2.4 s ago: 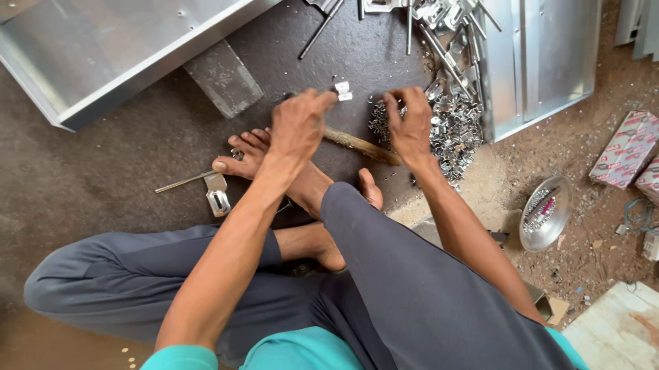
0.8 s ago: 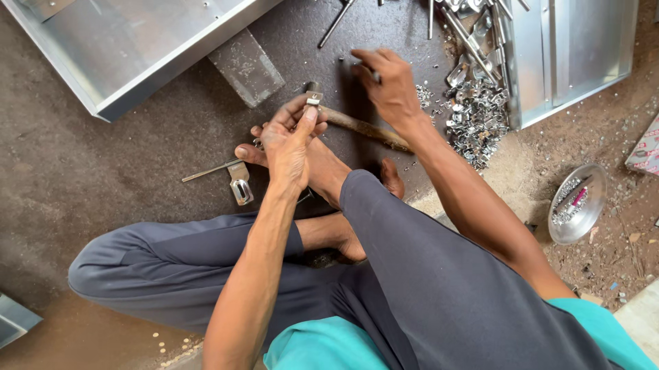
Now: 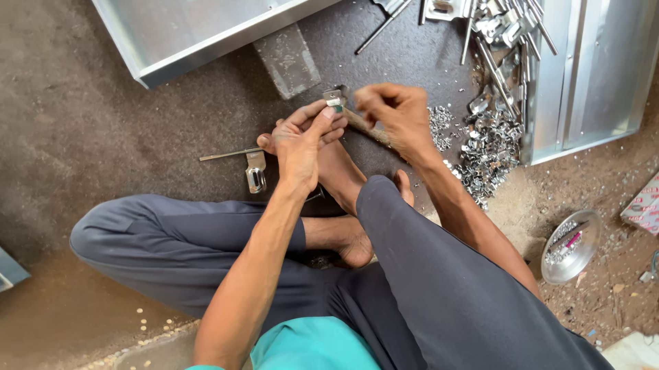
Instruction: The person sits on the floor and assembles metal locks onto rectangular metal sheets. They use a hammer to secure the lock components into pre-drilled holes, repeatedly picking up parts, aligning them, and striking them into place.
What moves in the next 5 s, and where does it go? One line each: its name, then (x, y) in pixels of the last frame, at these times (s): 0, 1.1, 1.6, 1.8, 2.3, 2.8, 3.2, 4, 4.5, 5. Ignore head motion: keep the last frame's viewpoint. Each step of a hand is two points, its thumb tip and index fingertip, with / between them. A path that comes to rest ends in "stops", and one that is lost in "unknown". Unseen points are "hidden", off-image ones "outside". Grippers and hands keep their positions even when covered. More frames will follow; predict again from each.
rectangular metal tray panel: (196, 29) (211, 19) outside outside (279, 12) outside (270, 8) (294, 54) stops
wooden-handled hammer: (366, 127) (366, 127) (366, 127) (366, 127) (366, 127) (366, 127) (366, 127) (391, 148) (366, 100) (343, 113)
small steel lock catch: (334, 101) (333, 82) hidden hidden hidden hidden hidden hidden hidden hidden
left hand: (328, 113)/(331, 104) (279, 52)/outside unknown
right hand: (359, 99)/(355, 94) (351, 87)/(346, 68) outside outside (328, 69)/(311, 70) (305, 55)/(310, 59) (327, 66)/(339, 45) (406, 199)/(409, 188) (374, 160)/(380, 146) (372, 157)/(379, 153)

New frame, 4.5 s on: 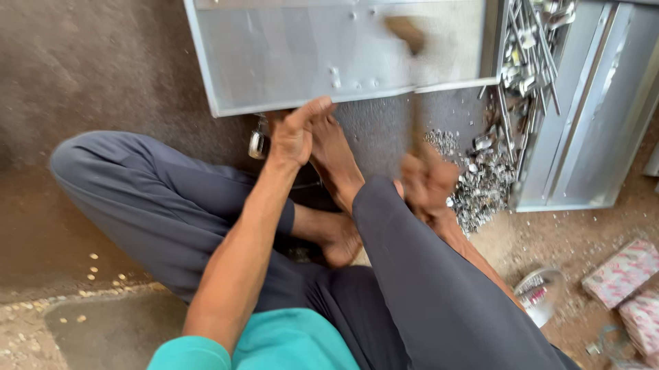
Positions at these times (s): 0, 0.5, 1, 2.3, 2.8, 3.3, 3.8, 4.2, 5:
rectangular metal tray panel: (345, 46) (344, 45) outside (370, 14) (370, 23) (364, 21) outside outside (357, 52)
wooden-handled hammer: (416, 103) (380, 113) hidden (412, 138) (399, 93) (432, 83) (409, 121) (441, 163) (441, 163)
left hand: (322, 101)/(318, 84) (323, 100)/(316, 81) (324, 3)/(338, 9) (277, 34)/(258, 35) (278, 37)/(254, 23) (277, 38)/(253, 19) (274, 13)/outside (330, 68)/(320, 41) (280, 131)/(287, 123)
right hand: (405, 161)/(409, 151) (395, 160)/(400, 159) (351, 81)/(375, 58) (425, 171)/(435, 166) (404, 146)/(401, 144) (325, 111)/(326, 100) (403, 146)/(413, 144) (389, 158)/(392, 139) (419, 135)/(417, 141)

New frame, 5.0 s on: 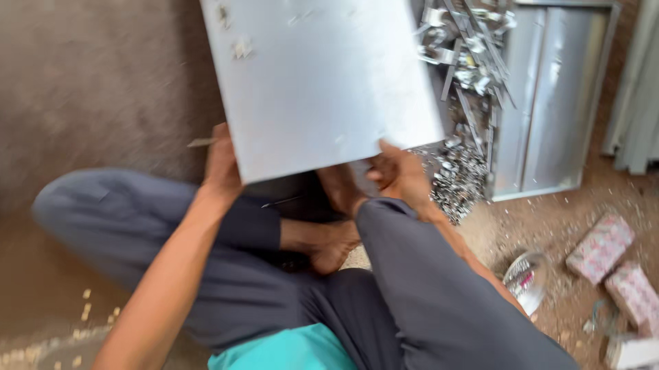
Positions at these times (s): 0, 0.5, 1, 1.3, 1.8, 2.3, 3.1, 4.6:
rectangular metal tray panel: (319, 72) (330, 87) stops
steel sliding bolt with hasp: (204, 142) (249, 150) (231, 163) (221, 161) (194, 152) (303, 44) (271, 60) (267, 56)
small steel bolt guide bracket: hidden hidden hidden (246, 132) (236, 130) (361, 48) (313, 45) (302, 48)
left hand: (259, 151)/(265, 143) (254, 148)/(249, 135) (258, 155)/(256, 134) (239, 149)/(245, 130) (215, 140)/(224, 125) (367, 51)/(357, 42) (309, 55)/(305, 44) (305, 53)/(297, 42)
right hand: (388, 142)/(388, 148) (448, 137)/(454, 128) (430, 143)/(434, 135) (436, 149)/(434, 141) (447, 128)/(444, 129) (433, 87)/(435, 87) (375, 94)/(378, 84) (310, 37)/(308, 34)

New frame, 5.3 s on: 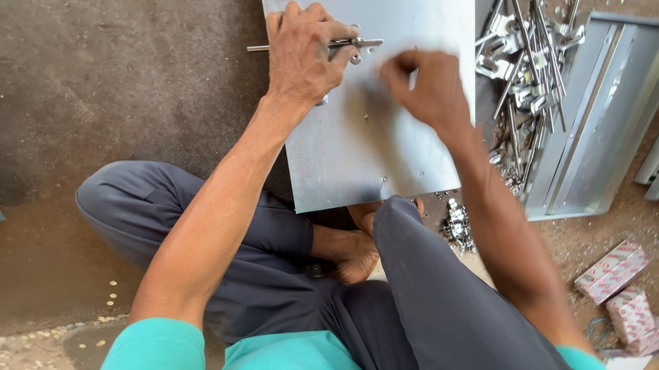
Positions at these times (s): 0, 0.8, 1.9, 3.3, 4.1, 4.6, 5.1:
rectangular metal tray panel: (371, 87) (371, 87) (359, 66) (339, 33) outside outside (294, 35)
wooden-handled hammer: (455, 189) (455, 189) (455, 189) (455, 189) (455, 189) (455, 189) (426, 203)
steel sliding bolt with hasp: (314, 51) (309, 56) (302, 53) (378, 147) (329, 71) (328, 109) (331, 151)
left hand: (355, 50)/(354, 31) (355, 49)/(351, 35) (298, 104)/(280, 57) (302, 83)/(321, 75) outside (264, 35)/(282, 22) (291, 82)/(306, 75)
right hand: (377, 69)/(386, 68) (365, 56)/(377, 33) (361, 50)/(355, 26) (409, 86)/(375, 70) (318, 122)/(341, 58) (371, 82)/(382, 71) (445, 225)/(446, 224)

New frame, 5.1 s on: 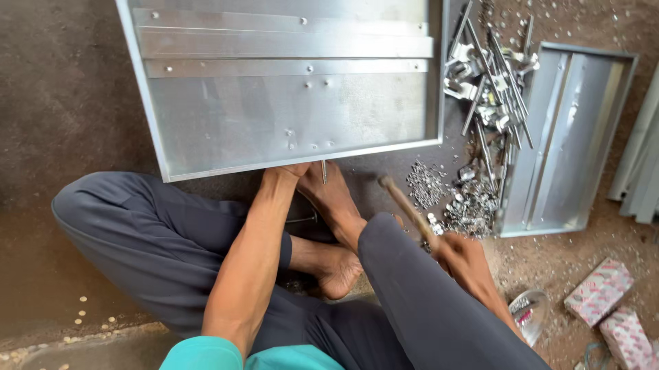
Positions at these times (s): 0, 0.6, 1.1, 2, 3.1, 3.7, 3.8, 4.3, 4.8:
rectangular metal tray panel: (288, 72) (298, 80) (303, 83) (346, 77) (357, 81) (355, 75) (356, 50) (516, 3) outside
wooden-handled hammer: (412, 214) (370, 106) (547, 223) (458, 88) (389, 97) (387, 118) (387, 121) (402, 110) (402, 110)
steel sliding bolt with hasp: (323, 171) (330, 165) (333, 167) (362, 164) (386, 153) (386, 153) (386, 153) hidden hidden
left hand: (286, 112)/(300, 105) (290, 109)/(302, 104) (290, 111)/(301, 107) (320, 117)/(332, 115) (331, 135)/(374, 100) (333, 146)/(372, 99) (329, 146)/(370, 100) outside outside
right hand: (433, 237)/(434, 237) (390, 160)/(388, 173) (387, 164)/(383, 175) (419, 148)/(438, 141) (406, 149)/(405, 173) (402, 153)/(402, 171) (406, 178)/(406, 193) (474, 107)/(556, 79) (297, 177)/(290, 147)

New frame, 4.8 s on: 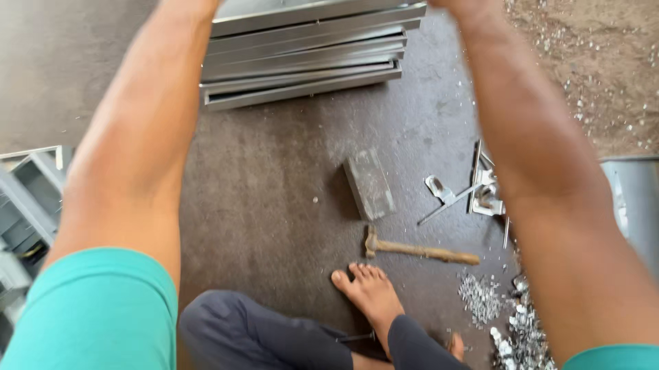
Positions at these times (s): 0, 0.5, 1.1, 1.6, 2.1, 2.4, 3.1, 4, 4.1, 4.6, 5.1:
rectangular metal tray panel: (633, 200) (633, 200) (633, 200) (619, 227) outside (525, 200) (361, 199) (350, 217) stops
gray metal anvil block: (370, 184) (370, 184) (370, 184) (370, 184) (370, 221) (351, 225) stops
left hand: (227, 33)/(221, 0) (207, 21)/outside (215, 35)/outside (403, 169)/(351, 132) (363, 247)/(379, 191) (398, 204)/(390, 174) (290, 208)/(302, 201) outside/(389, 365) outside/(400, 361) (370, 342)/(371, 324) (367, 346)/(364, 332)
right hand: (341, 300)/(335, 270) (352, 271)/(348, 249) (407, 78)/(414, 58) (560, 229)/(574, 227) (360, 287)/(347, 270) (344, 290)/(337, 274) (471, 308)/(478, 291) (439, 315)/(430, 301) (432, 321)/(418, 310) (328, 258)/(331, 241) (340, 260)/(339, 248)

